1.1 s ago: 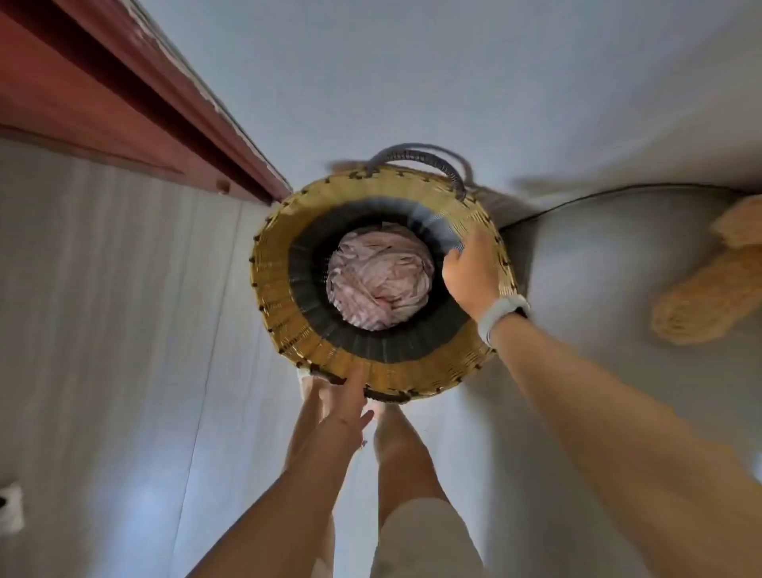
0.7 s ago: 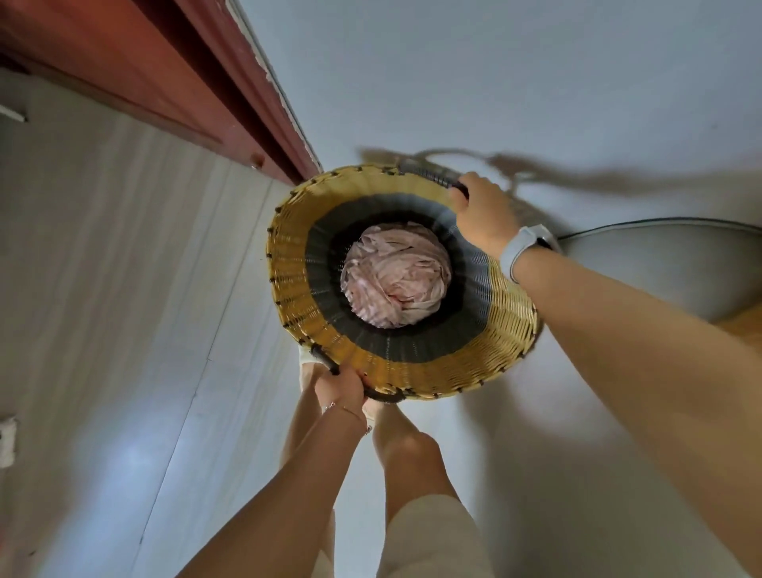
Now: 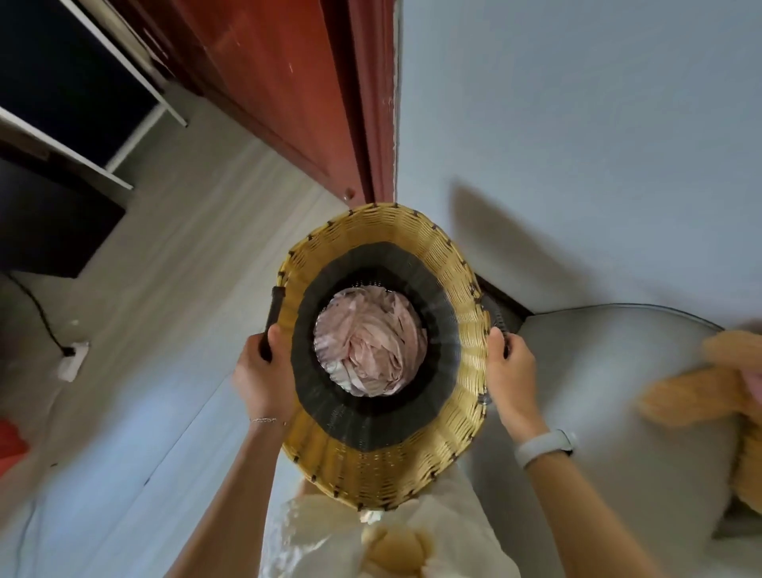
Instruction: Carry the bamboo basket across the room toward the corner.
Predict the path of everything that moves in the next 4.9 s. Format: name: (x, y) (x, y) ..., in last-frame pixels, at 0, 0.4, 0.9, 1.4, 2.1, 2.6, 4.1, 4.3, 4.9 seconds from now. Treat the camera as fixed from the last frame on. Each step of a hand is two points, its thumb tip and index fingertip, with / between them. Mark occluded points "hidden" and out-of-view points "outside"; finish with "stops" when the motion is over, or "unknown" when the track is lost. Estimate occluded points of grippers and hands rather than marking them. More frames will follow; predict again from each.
woven bamboo basket with pink clothes: (379, 352) (252, 457) outside outside outside outside hidden hidden hidden
left hand: (269, 325)/(279, 348) (118, 483)/(150, 494) outside outside outside outside unknown
right hand: (492, 327)/(486, 350) (367, 394)/(364, 436) outside outside outside outside unknown

